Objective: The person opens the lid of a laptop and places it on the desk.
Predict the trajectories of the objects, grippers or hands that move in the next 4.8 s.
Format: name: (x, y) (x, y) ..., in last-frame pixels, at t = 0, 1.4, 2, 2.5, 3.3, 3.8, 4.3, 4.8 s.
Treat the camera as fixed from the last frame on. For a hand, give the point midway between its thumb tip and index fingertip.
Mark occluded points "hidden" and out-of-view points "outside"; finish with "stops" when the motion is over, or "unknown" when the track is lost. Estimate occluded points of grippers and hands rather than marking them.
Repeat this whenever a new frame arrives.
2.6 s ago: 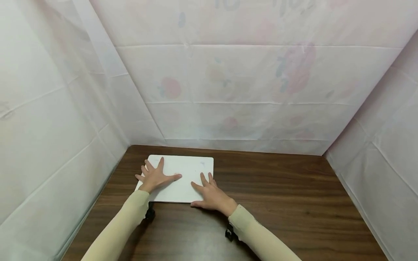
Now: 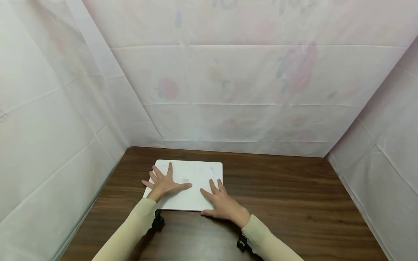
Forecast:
white laptop: (185, 184) (196, 186) (197, 187) (197, 186) (198, 187) (201, 187) (205, 187) (210, 187)
left hand: (173, 174) (184, 176) (178, 181) (173, 182) unknown
right hand: (194, 203) (207, 204) (208, 204) (209, 204) (210, 202) (211, 204) (215, 204) (220, 204)

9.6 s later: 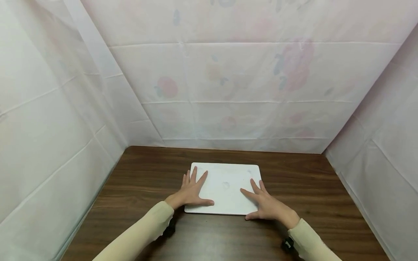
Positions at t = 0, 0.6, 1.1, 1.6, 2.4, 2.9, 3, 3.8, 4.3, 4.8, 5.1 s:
left hand: (205, 187) (193, 192) (186, 198) stops

